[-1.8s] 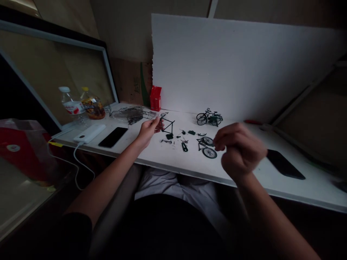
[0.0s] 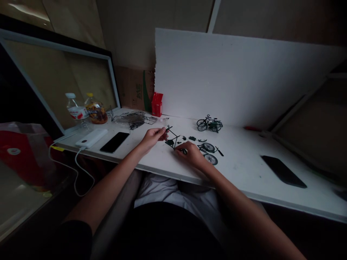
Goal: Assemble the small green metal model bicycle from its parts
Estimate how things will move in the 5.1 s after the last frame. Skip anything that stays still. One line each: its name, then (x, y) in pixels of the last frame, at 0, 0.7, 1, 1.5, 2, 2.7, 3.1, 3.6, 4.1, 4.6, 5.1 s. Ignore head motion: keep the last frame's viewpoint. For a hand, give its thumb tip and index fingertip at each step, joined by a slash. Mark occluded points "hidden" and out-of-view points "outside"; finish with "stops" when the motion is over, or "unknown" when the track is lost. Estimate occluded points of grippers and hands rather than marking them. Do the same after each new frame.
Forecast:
green model bicycle frame: (171, 137) (177, 148) (177, 147) (179, 149) (181, 160) (179, 163) (179, 164) (184, 150) (187, 144) stops
small silver handlebar: (176, 149) (194, 138) (197, 137) (198, 140) (193, 147) (190, 151) (190, 151) (191, 144) stops
left hand: (165, 128)/(167, 134) (176, 136)/(173, 143) (175, 135)/(174, 142) (183, 142)/(181, 151) (183, 144)/(184, 150) (177, 147)/(184, 151) (176, 148)/(185, 151) (187, 147)/(189, 145) (185, 146)/(189, 141) (186, 147)/(190, 143) (188, 149)/(191, 144)
right hand: (177, 151)/(174, 151) (195, 139)/(191, 139) (199, 138)/(194, 137) (195, 143)/(194, 140) (197, 148)/(194, 147) (191, 153)/(192, 150) (189, 153)/(193, 150) (194, 144)/(193, 137) (194, 144)/(190, 144) (194, 145)/(192, 149) (195, 144)/(191, 145)

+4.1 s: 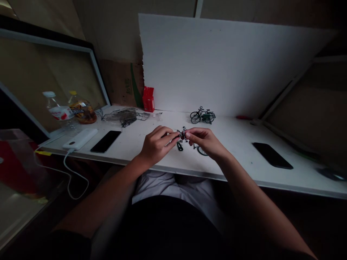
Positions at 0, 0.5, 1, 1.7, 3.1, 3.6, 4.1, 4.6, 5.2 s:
green model bicycle frame: (179, 136) (180, 137) (181, 138) (185, 139) (176, 142) (159, 135) (161, 137) (174, 138) (174, 137)
small silver handlebar: (184, 134) (185, 135) (185, 135) (191, 132) hidden hidden hidden (169, 129) (172, 126)
thin V-shaped green frame stay: hidden hidden hidden hidden hidden hidden (192, 140) (179, 143) (177, 144)
left hand: (177, 138)/(181, 134) (178, 140)/(182, 136) (181, 142)/(183, 137) (178, 139)/(177, 126) (175, 137)/(178, 142) (161, 131)/(161, 134) (163, 133)/(163, 133) (172, 140)/(172, 132) (173, 141)/(172, 131)
right hand: (186, 136)/(183, 137) (187, 137)/(185, 141) (187, 136)/(184, 138) (196, 138)/(191, 134) (197, 146)/(195, 146) (196, 147)/(196, 147) (195, 145)/(194, 144) (182, 144)/(182, 142) (180, 147)/(179, 145)

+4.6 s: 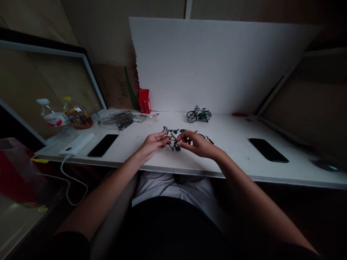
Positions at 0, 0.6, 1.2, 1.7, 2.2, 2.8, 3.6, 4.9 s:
green model bicycle frame: (171, 138) (170, 137) (167, 136) (162, 135) (154, 135) (152, 136) (153, 138) (154, 141)
small silver handlebar: (165, 130) (167, 127) (165, 128) (159, 128) (151, 126) (148, 126) (151, 130) (152, 133)
thin V-shaped green frame stay: (176, 143) (173, 144) (181, 140) (185, 145) stops
left hand: (169, 141)/(168, 133) (169, 141)/(168, 131) (163, 138)/(163, 133) (157, 138)/(159, 133) (157, 129)/(156, 130) (154, 128)/(154, 129) (158, 131)/(157, 131) (161, 135)/(160, 134)
right hand: (178, 144)/(178, 142) (176, 147)/(175, 145) (184, 144)/(184, 143) (190, 142)/(188, 141) (189, 141)/(185, 141) (198, 133)/(193, 131) (207, 131)/(203, 132) (205, 137)/(199, 133)

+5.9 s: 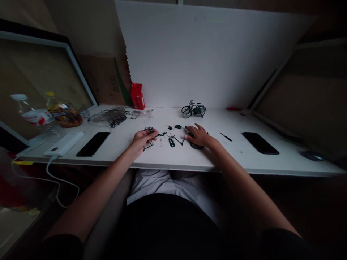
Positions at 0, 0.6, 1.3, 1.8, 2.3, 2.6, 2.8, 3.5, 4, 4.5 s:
green model bicycle frame: (150, 139) (152, 137) (158, 137) (161, 136) (161, 136) (162, 137) (161, 137) (162, 137) stops
small silver handlebar: (149, 130) (150, 129) (152, 129) (153, 130) (154, 131) (154, 131) (154, 130) (154, 131) (158, 132) (158, 133)
small curved green fender: (188, 130) (186, 127) (168, 129) (170, 128) (170, 129) (171, 130) (171, 130) (170, 129) (168, 130) (167, 131)
left hand: (159, 133)/(156, 131) (160, 132)/(157, 130) (162, 130)/(160, 128) (165, 132)/(161, 127) (166, 132)/(162, 128) (167, 132)/(162, 127) (166, 132)/(163, 128) (168, 133)/(163, 129) (171, 137)/(168, 132) (172, 138)/(168, 135)
right hand: (185, 136)/(186, 129) (186, 129)/(183, 129) (171, 132)/(173, 130) (168, 135)/(175, 121) (167, 137)/(177, 117) (166, 138)/(175, 114) (166, 137)/(174, 114) (166, 136)/(167, 122) (170, 130)/(170, 130) (170, 132)/(169, 132)

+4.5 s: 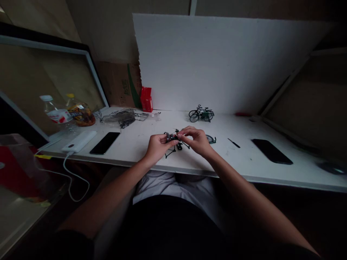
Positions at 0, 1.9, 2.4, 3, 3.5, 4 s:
green model bicycle frame: (171, 142) (156, 141) (157, 141) (165, 142) (170, 141) (170, 140)
small silver handlebar: (167, 136) (158, 131) (159, 132) (166, 134) stops
small curved green fender: (176, 134) (168, 137) (169, 138) (177, 140) hidden hidden
left hand: (181, 141)/(176, 138) (167, 137)/(165, 134) (168, 139)/(166, 136) (177, 144)/(174, 140) (178, 144)/(174, 143) (178, 143)/(173, 144)
right hand: (179, 135)/(177, 135) (182, 143)/(180, 144) unknown

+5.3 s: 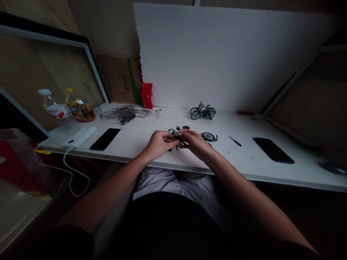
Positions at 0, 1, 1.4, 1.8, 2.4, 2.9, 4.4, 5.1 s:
left hand: (181, 143)/(179, 139) (183, 147)/(180, 146) (182, 147)/(180, 145) (179, 146)/(178, 148) (180, 144)/(178, 144) (181, 143)/(178, 144) (180, 144)/(177, 141) (181, 143)/(180, 138)
right hand: (179, 132)/(179, 134) (182, 141)/(179, 133) (182, 142)/(178, 137) (179, 142)/(178, 137) (180, 138)/(182, 129) stops

